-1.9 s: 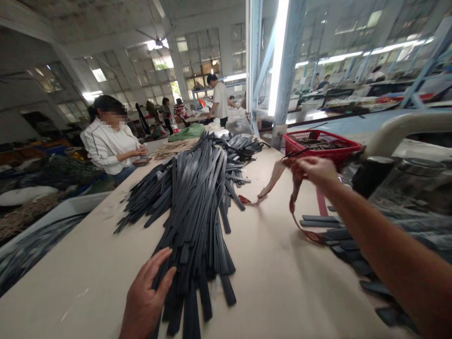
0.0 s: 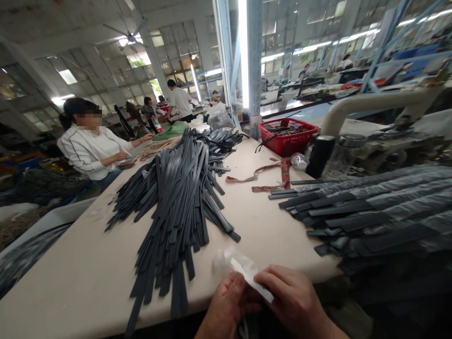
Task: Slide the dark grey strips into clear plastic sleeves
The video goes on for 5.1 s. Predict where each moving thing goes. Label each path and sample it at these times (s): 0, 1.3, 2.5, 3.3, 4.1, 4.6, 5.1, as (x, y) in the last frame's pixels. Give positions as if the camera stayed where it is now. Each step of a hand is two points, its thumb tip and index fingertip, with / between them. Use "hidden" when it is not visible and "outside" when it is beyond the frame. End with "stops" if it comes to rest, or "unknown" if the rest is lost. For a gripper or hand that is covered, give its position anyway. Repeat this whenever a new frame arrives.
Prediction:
clear plastic sleeve: (246, 271) (218, 256) (192, 336) (215, 273) (218, 280) (139, 292) hidden
left hand: (240, 273)/(252, 273) (236, 270)/(238, 279) (168, 320)/(176, 322) (188, 278)/(195, 271) (228, 333)/(235, 326) unknown
right hand: (263, 281)/(257, 284) (223, 262)/(222, 281) outside (211, 252)/(201, 260) (203, 237)/(195, 243) (205, 242)/(204, 241) (225, 213)/(226, 212)

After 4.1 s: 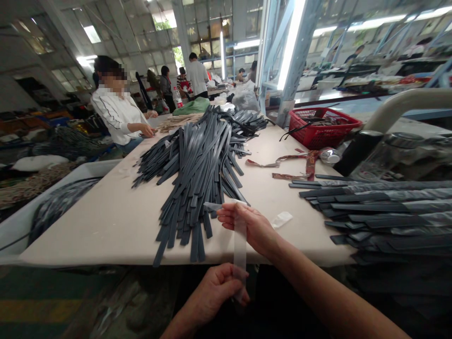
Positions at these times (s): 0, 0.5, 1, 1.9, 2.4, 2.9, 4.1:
clear plastic sleeve: (240, 241) (169, 237) hidden hidden hidden (179, 254) (187, 248)
right hand: (234, 202)/(223, 207) (227, 211)/(225, 211) (246, 191)/(245, 191) unknown

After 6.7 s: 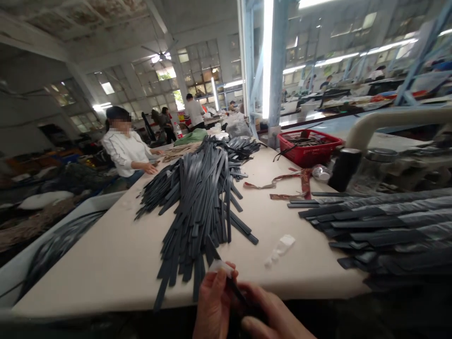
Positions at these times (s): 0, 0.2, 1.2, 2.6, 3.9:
clear plastic sleeve: (220, 269) (162, 286) (156, 315) (167, 327) (180, 328)
dark grey strip: hidden (200, 288) (182, 318) (192, 323) (197, 337)
left hand: (221, 268)/(222, 266) (163, 290)/(172, 285) (162, 321)/(173, 317) (183, 329)/(190, 325) (184, 333)/(188, 333)

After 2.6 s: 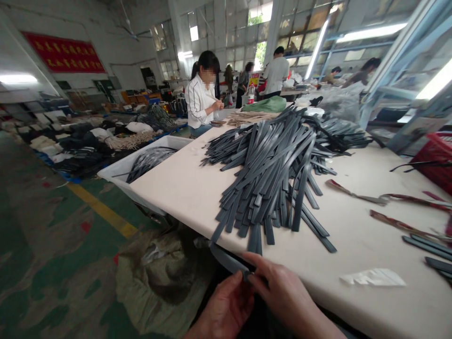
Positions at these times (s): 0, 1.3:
clear plastic sleeve: (226, 260) (236, 268)
dark grey strip: (249, 273) (257, 288)
right hand: (259, 279)/(246, 258) (277, 294)/(262, 298)

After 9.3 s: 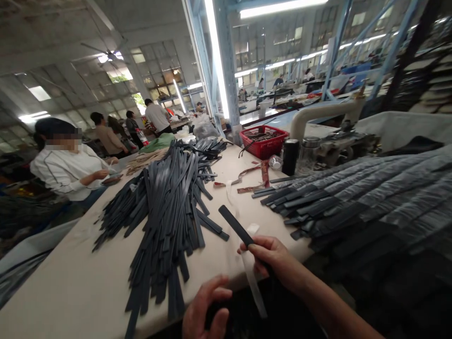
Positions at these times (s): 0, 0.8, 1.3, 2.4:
clear plastic sleeve: (253, 281) (251, 277) (258, 290) (237, 221)
dark grey strip: (244, 235) (248, 240) (248, 255) (269, 270)
right hand: (246, 244)/(240, 251) (254, 252)/(245, 254) (255, 262)/(255, 272) (282, 286)/(290, 306)

